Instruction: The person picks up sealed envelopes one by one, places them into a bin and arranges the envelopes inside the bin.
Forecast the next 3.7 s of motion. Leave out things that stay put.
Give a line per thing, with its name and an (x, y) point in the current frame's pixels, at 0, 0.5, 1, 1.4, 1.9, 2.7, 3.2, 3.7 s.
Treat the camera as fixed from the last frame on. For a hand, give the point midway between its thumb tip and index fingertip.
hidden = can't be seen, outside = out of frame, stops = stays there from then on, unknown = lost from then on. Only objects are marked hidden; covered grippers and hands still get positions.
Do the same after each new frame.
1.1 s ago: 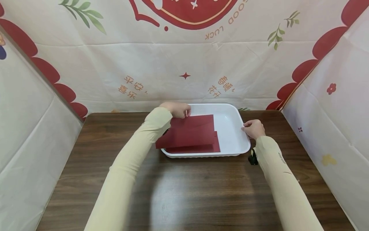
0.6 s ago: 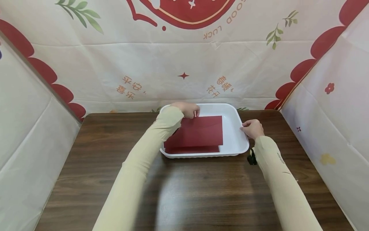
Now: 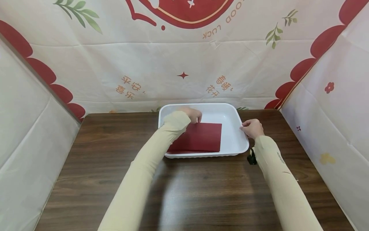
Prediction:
left hand: (202, 122) (202, 126) (202, 128) (201, 128) (201, 129) stops

